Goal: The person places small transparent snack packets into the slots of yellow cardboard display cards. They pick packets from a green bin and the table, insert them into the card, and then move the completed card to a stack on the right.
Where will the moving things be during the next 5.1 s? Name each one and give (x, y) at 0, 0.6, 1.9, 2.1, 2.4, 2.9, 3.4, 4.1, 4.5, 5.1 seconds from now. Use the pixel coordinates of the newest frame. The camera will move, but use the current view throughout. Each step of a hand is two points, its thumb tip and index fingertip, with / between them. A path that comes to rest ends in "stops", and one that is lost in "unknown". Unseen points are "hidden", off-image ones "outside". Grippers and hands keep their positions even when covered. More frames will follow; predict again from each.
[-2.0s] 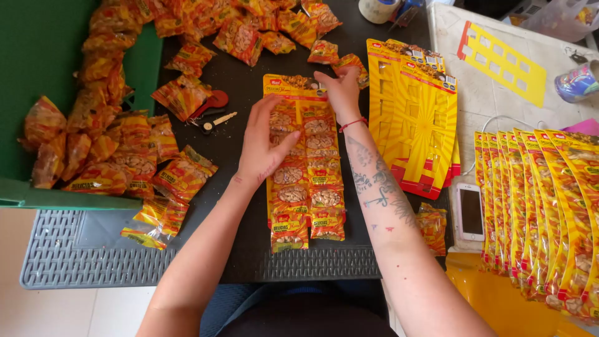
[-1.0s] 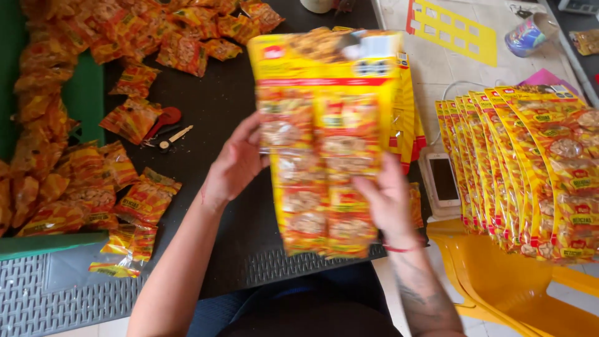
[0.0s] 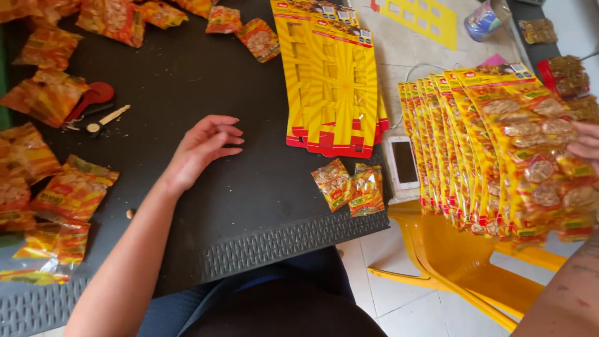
yellow display card filled with snack packets: (532, 150) (512, 150) stops
yellow slotted display card: (343, 89) (336, 78) (226, 160) (225, 165) (223, 157) stops
orange snack packet: (48, 49) (48, 49) (48, 49) (46, 41) (54, 23) (257, 174) (237, 253) (213, 243) (224, 250) (225, 247)
left hand: (224, 135)/(234, 121) (302, 151)/(300, 112) (86, 57)/outside (51, 52)/(22, 37) (56, 21)/(52, 48) (230, 206)/(216, 163) (233, 236)/(230, 234) (155, 134)/(144, 138) (25, 17)/outside (235, 198)/(235, 200)
right hand: (570, 102)/(578, 57) (309, 145)/(325, 107) (199, 249)/(202, 228) (223, 237)/(226, 216) (246, 216)/(245, 178) (256, 178)/(256, 167) (237, 234)/(236, 229) (202, 262)/(186, 244) (215, 267)/(199, 249) (234, 212)/(233, 206)

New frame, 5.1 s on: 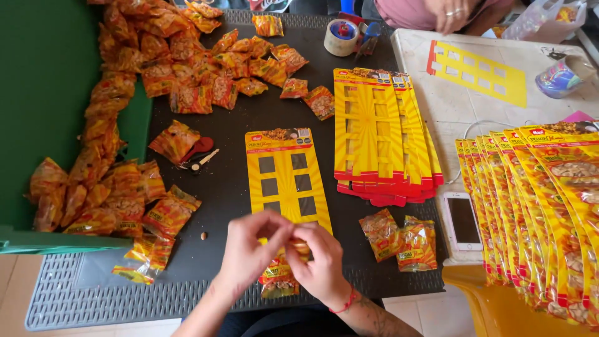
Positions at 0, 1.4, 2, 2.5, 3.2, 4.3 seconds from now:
orange snack packet: (298, 245) (273, 236) (271, 242) (261, 244) (266, 246) (266, 246)
orange snack packet: hidden hidden hidden hidden (278, 177) (269, 225)
left hand: (293, 229)/(293, 231) (267, 214)/(263, 216) (259, 215)/(249, 208) (103, 103)/(110, 104) (258, 156)/(261, 146) unknown
right hand: (291, 241)/(290, 235) (287, 211)/(289, 214) (275, 215)/(285, 212) (257, 259)/(268, 248) (272, 189)/(275, 170) (253, 225)/(268, 221)

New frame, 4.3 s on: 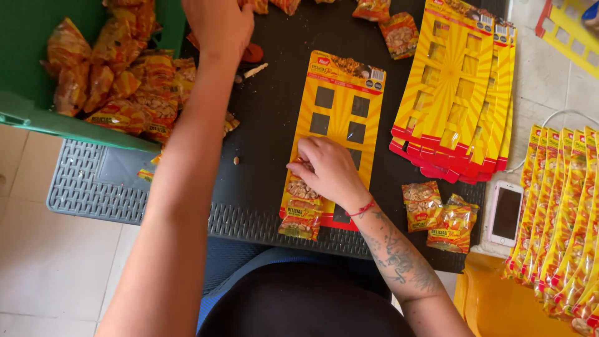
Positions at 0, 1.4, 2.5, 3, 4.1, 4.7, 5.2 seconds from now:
orange snack packet: hidden (338, 107) (310, 139) stops
orange snack packet: hidden hidden hidden hidden (338, 114) (317, 103) (318, 100)
right hand: (290, 164)/(308, 164) (360, 111)/(369, 107) (285, 160)/(295, 108) (288, 150)/(297, 110) (354, 117)/(373, 109) (333, 83)/(348, 82) (318, 90)/(329, 74)

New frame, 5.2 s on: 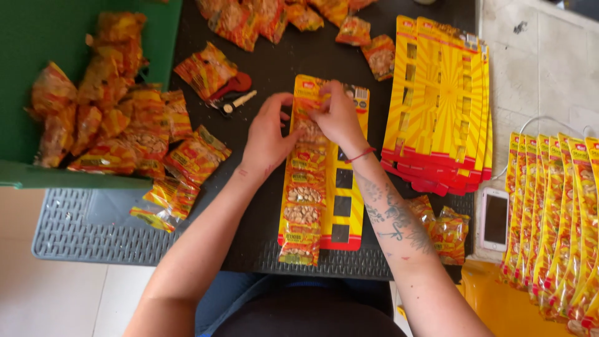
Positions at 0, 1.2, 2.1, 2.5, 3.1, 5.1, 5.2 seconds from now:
orange snack packet: (310, 122) (325, 161) (297, 126) stops
orange snack packet: (354, 32) (354, 32) (358, 31) (330, 204) (347, 230) (340, 243) (340, 243)
left hand: (303, 127)/(291, 94) (324, 144)/(325, 141) (331, 165)/(324, 128) (317, 159)/(323, 147) (357, 206)/(340, 207) outside outside
right hand: (309, 111)/(318, 95) (330, 134)/(332, 129) (352, 41)/(363, 31) (351, 206)/(360, 206) (351, 228)/(367, 231) (478, 257)/(480, 258) (479, 258)/(480, 258)

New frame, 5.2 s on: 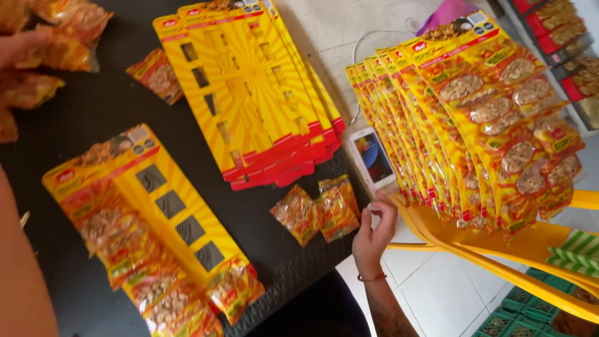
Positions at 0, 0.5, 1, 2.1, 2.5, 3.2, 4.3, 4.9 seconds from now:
orange snack packet: hidden hidden hidden (204, 260) (220, 273) (219, 262) stops
orange snack packet: hidden hidden hidden hidden hidden (53, 167) (195, 236) (202, 234)
left hand: (49, 36)/(59, 43) (74, 94)/(28, 62) outside (172, 297)/(171, 290) (188, 320)/(176, 306) (151, 201)/(140, 190) (170, 225)/(169, 219) (169, 222)/(163, 233)
right hand: (369, 208)/(371, 207) (364, 206)/(367, 205) (343, 227)/(353, 230) (223, 268)/(222, 265) (239, 273)/(244, 267) (201, 278)/(193, 268) (185, 199)/(187, 191) (187, 207)/(187, 202)

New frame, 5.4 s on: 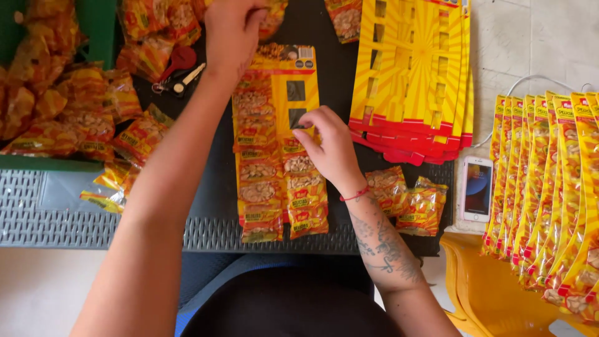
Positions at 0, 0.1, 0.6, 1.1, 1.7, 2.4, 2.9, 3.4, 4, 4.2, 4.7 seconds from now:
yellow slotted display card: (278, 131) (278, 131) (278, 131) (278, 131) (278, 131) (278, 131) (278, 131) (271, 134) (272, 144) (269, 143) (276, 176)
orange snack packet: (261, 226) (261, 226) (261, 226) (261, 226) (261, 226) (261, 226) (261, 226) (261, 226) (261, 226) (261, 226) (241, 250)
orange snack packet: (258, 194) (258, 194) (258, 194) (258, 194) (258, 194) (258, 194) (258, 194) (258, 194) (258, 194) (258, 194) (246, 217)
orange snack packet: (257, 169) (257, 169) (257, 169) (257, 169) (257, 169) (257, 169) (257, 169) (257, 169) (257, 169) (257, 169) (250, 191)
orange snack packet: (255, 136) (255, 136) (255, 136) (255, 136) (255, 136) (255, 136) (255, 136) (255, 136) (255, 136) (255, 136) (251, 161)
orange snack packet: (253, 98) (253, 98) (253, 98) (253, 98) (253, 98) (253, 98) (253, 98) (253, 98) (253, 98) (253, 98) (261, 128)
orange snack packet: (308, 218) (308, 218) (308, 218) (308, 218) (308, 218) (308, 218) (308, 218) (308, 218) (308, 218) (308, 218) (289, 251)
orange snack packet: (305, 190) (305, 190) (305, 190) (305, 190) (305, 190) (305, 190) (305, 190) (305, 190) (305, 190) (305, 190) (293, 222)
orange snack packet: (300, 161) (300, 161) (300, 161) (300, 161) (300, 161) (300, 161) (300, 161) (300, 161) (300, 161) (300, 161) (297, 195)
orange snack packet: (269, 17) (294, 39) (306, 108) (301, 129) (297, 131) (297, 131) (297, 131) (297, 131) (297, 131) (297, 131) (301, 165)
orange snack packet: (345, 19) (345, 19) (345, 19) (345, 19) (345, 19) (319, 128) (319, 124) (290, 93) (288, 98) (288, 98) (302, 137)
left hand: (259, 10)/(263, 9) (279, 30)/(283, 35) (296, 101)/(296, 93) (296, 111)/(300, 96) (341, 80)/(343, 57) (305, 135)/(292, 150) (248, 84)/(244, 77) (256, 90)/(242, 68) (249, 88)/(233, 62) (221, 63)/(211, 55) (267, 101)/(271, 99)
right hand: (294, 128)/(299, 127) (313, 116)/(318, 100) (327, 112)/(325, 110) (313, 111)/(318, 103) (341, 100)/(339, 106) (330, 102)/(333, 102) (309, 93)/(315, 93) (275, 69)/(299, 27) (294, 47)/(309, 46) (315, 25)/(329, 35) (312, 137)/(323, 119)

